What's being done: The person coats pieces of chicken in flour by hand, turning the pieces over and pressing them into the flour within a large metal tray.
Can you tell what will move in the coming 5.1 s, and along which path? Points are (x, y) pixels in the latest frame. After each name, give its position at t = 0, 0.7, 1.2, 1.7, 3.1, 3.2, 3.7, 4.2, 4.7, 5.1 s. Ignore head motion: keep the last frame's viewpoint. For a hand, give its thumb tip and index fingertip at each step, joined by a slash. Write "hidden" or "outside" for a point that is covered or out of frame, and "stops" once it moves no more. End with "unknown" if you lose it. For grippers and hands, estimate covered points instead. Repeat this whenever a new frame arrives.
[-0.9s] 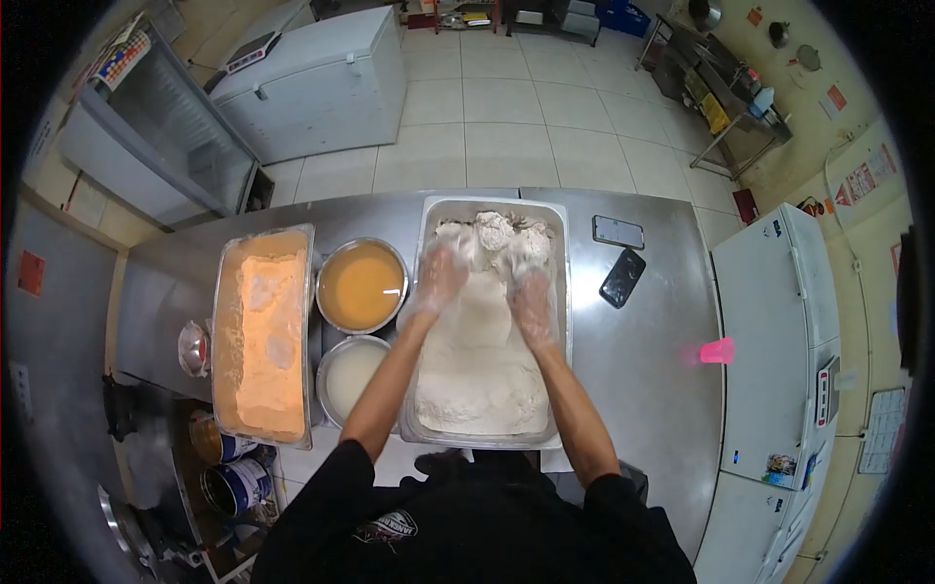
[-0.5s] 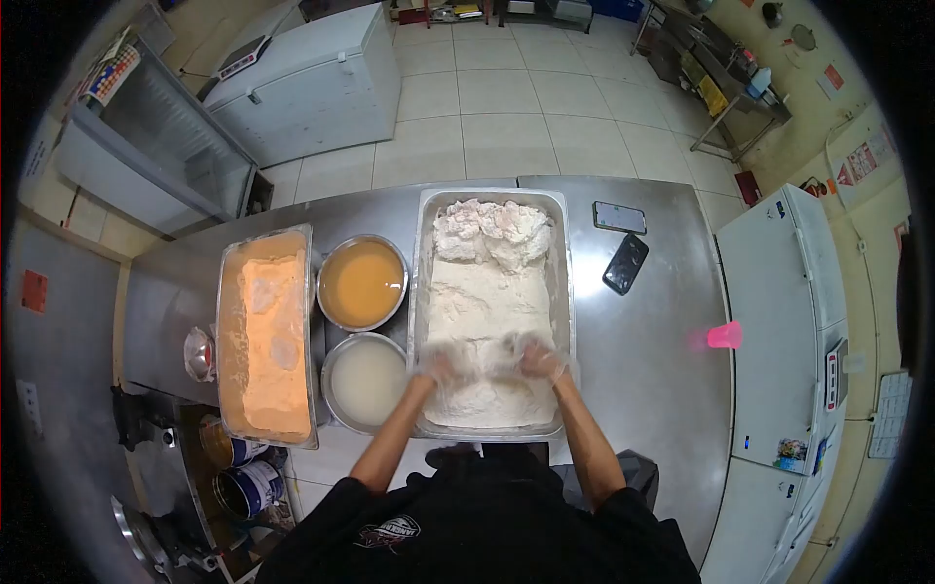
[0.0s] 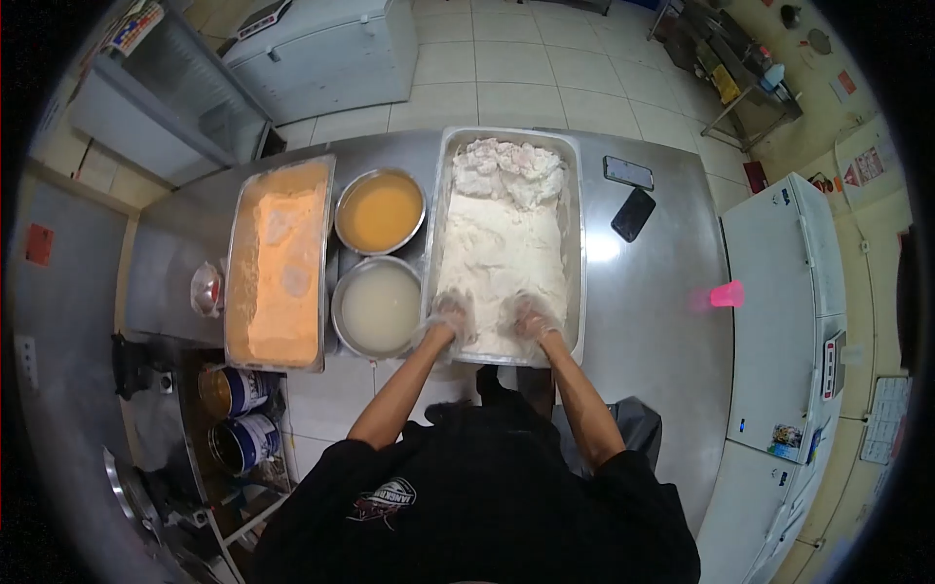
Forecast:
flour-coated chicken piece: hidden hidden (534, 307) (499, 278) (550, 207) stops
left hand: (470, 332)/(463, 302) (459, 315)/(454, 305) (466, 306)/(455, 292) (479, 295)/(473, 279) (492, 263)/(487, 236) (484, 303)/(476, 271) (483, 327)/(475, 306) (471, 317)/(470, 317) (499, 293)/(484, 273) (504, 331)/(497, 316)
right hand: (513, 326)/(514, 314) (536, 322)/(538, 314) (559, 305)/(549, 300) (518, 302)/(521, 296) (541, 261)/(539, 244) (527, 290)/(524, 274) (513, 324)/(512, 319) (503, 330)/(506, 326) (540, 319)/(539, 308) (546, 281)/(545, 277)

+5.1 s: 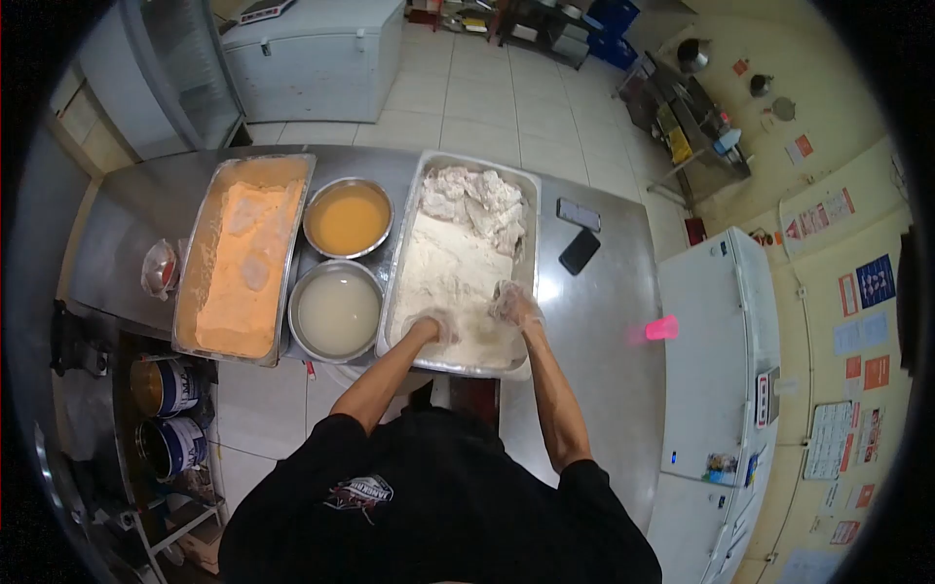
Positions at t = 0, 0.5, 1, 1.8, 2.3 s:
left hand: (457, 343)/(450, 330) (448, 318)/(448, 304) (440, 288)/(440, 270) (422, 313)/(426, 321) (428, 332)/(427, 330)
right hand: (499, 300)/(498, 298) (506, 268)/(507, 257) (479, 291)/(481, 281) (475, 329)/(473, 325) (476, 347)/(479, 342)

